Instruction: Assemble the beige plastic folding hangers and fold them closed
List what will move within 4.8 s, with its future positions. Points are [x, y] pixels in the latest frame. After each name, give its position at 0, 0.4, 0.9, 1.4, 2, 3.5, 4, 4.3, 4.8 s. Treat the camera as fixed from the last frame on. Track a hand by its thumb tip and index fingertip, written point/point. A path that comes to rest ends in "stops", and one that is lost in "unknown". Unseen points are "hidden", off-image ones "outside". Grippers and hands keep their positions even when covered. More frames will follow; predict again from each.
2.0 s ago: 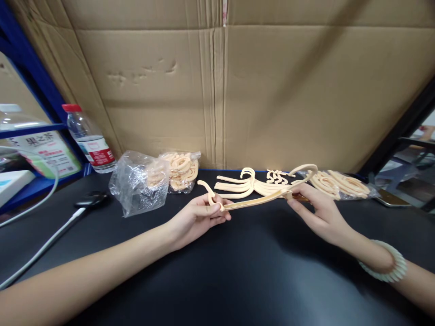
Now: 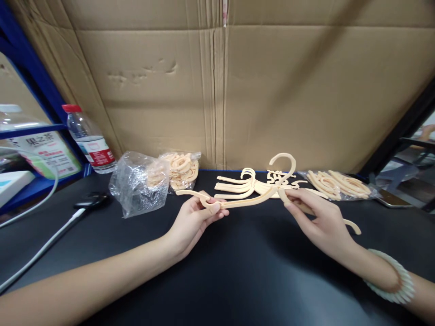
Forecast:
beige plastic hanger body: [279, 186] [283, 177] [262, 216] [262, 209] stops
beige hanger end piece: [200, 197] [208, 178] [195, 221] [198, 212] [198, 212] [200, 208] [200, 208] [193, 209] [193, 209]
left hand: [227, 205]/[215, 206] [238, 225]/[236, 229] [245, 269]/[262, 259] [244, 268]/[258, 253] [244, 267]/[258, 252] [244, 264]/[258, 248] stops
right hand: [289, 203]/[283, 195] [291, 195]/[285, 187] [281, 224]/[278, 226] [278, 217]/[275, 217] [278, 215]/[272, 215] [284, 216]/[276, 224] [285, 209]/[279, 217] [288, 204]/[281, 209] [298, 176]/[294, 179]

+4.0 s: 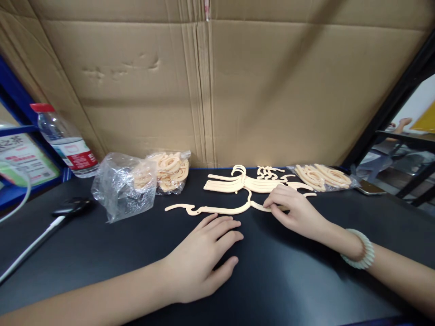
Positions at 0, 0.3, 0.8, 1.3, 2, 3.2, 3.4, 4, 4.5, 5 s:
beige plastic hanger body: [245, 185] [245, 185] [245, 185] [245, 185] [245, 185] [248, 177] [263, 164] [277, 185] [274, 192] [271, 197]
beige hanger end piece: [186, 207] [170, 208] stops
beige hanger end piece: [277, 170] [277, 170] [277, 170] [279, 170] [229, 193] [188, 199] [183, 199] [196, 193] [196, 189] [199, 189]
left hand: [233, 260]/[247, 242] [232, 259]/[247, 242] [232, 259]/[247, 242] [232, 263]/[245, 243] [229, 233]/[233, 222] [221, 210]/[216, 210] [219, 209]/[215, 210] [216, 207]/[212, 208] [214, 205]/[210, 206] [214, 207]/[208, 209]
right hand: [273, 203]/[268, 211] [275, 198]/[269, 204] [286, 171]/[282, 174] [277, 170]/[279, 167] [242, 195]/[242, 200] [257, 183]/[259, 186] [266, 175]/[268, 174] [280, 193]/[278, 197] [278, 198]/[274, 201] [276, 201]/[270, 200]

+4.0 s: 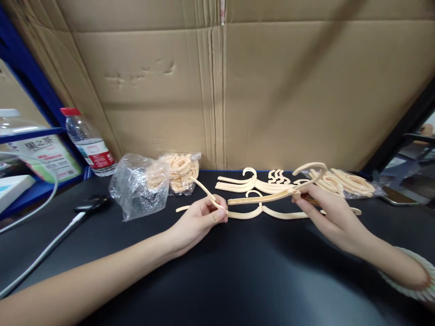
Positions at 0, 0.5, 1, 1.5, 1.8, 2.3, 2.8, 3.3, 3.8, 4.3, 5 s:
beige plastic hanger body: [294, 190] [291, 197] [288, 202] [286, 207] [287, 212] [285, 205] [291, 185] [264, 212] [259, 215] [263, 209] [263, 209]
beige hanger end piece: [211, 197] [212, 192] [215, 191] [212, 193] [213, 193] [203, 198] [204, 202] [185, 221] [189, 219] [196, 217] [196, 213]
left hand: [230, 211]/[225, 212] [227, 208]/[222, 209] [227, 210]/[220, 212] [229, 216]/[221, 215] [228, 219]/[219, 216] [228, 212]/[214, 210] [234, 215]/[224, 222] [249, 274]/[254, 282] [245, 271]/[254, 267] [245, 265]/[255, 250] [241, 254]/[243, 229]
right hand: [297, 198]/[295, 203] [295, 203]/[290, 207] [293, 207]/[286, 206] [295, 211]/[285, 211] [296, 212]/[285, 214] [293, 211]/[288, 211] [298, 198]/[296, 185] [279, 220]/[268, 213] [284, 227]/[283, 230] [286, 218]/[276, 210] [287, 216]/[277, 213]

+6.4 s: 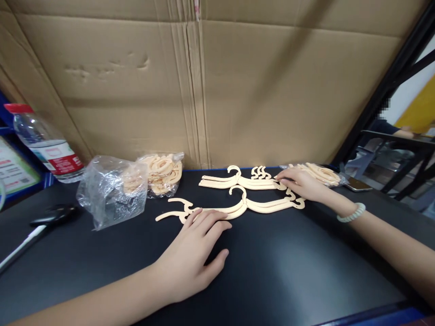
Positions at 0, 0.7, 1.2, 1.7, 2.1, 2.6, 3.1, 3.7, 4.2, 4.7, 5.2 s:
beige plastic hanger body: [239, 180] [239, 180] [239, 180] [239, 180] [239, 180] [239, 180] [239, 180] [238, 180] [238, 179] [268, 172] [276, 191]
beige hanger end piece: [263, 172] [263, 172] [263, 172] [265, 172] [267, 170] [267, 169] [253, 166] [191, 208] [178, 212] [167, 202] [183, 193]
left hand: [222, 249]/[234, 232] [221, 250]/[233, 236] [221, 251]/[233, 236] [221, 251]/[233, 235] [221, 251]/[233, 235] [222, 252]/[233, 235] [222, 246]/[231, 230] [208, 212]/[207, 222] [211, 213]/[206, 224] [204, 203]/[200, 208] [206, 206]/[199, 208]

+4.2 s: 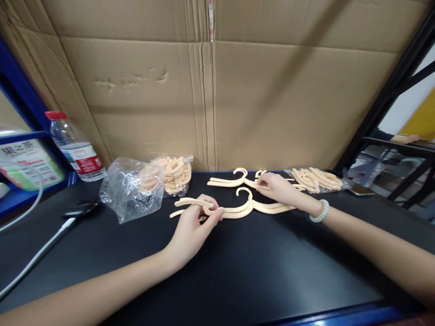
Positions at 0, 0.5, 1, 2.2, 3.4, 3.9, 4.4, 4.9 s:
beige plastic hanger body: [245, 181] [273, 174] [281, 191] [270, 203] [271, 180] [252, 205] stops
beige hanger end piece: [202, 205] [193, 195] [209, 188] [201, 197] [199, 196] [192, 221] [193, 215] [197, 209]
left hand: [223, 209]/[219, 219] [217, 201]/[214, 205] [221, 202]/[214, 204] [218, 215]/[212, 213] [231, 223]/[224, 228] [241, 275]/[250, 261] [238, 271]/[247, 252] [239, 272]/[249, 243]
right hand: [258, 186]/[261, 190] [279, 185]/[276, 184] [283, 197]/[284, 206] [278, 203]/[273, 209] [278, 192]/[276, 189] [268, 213]/[265, 216] [269, 216]/[271, 219] [273, 213]/[270, 212]

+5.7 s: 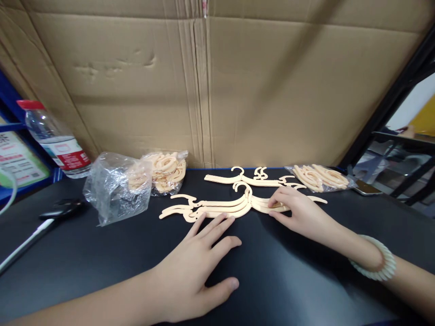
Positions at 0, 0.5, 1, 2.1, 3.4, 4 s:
beige hanger end piece: [262, 173] [262, 173] [262, 173] [262, 173] [263, 172] [262, 160]
left hand: [231, 285]/[245, 249] [231, 281]/[243, 242] [229, 282]/[243, 240] [227, 271]/[241, 242] [227, 272]/[243, 244] [226, 256]/[240, 238]
right hand: [273, 209]/[270, 210] [275, 208]/[272, 209] [275, 207]/[272, 208] [275, 200]/[274, 204] [269, 173]/[268, 178] [270, 162]/[270, 163]

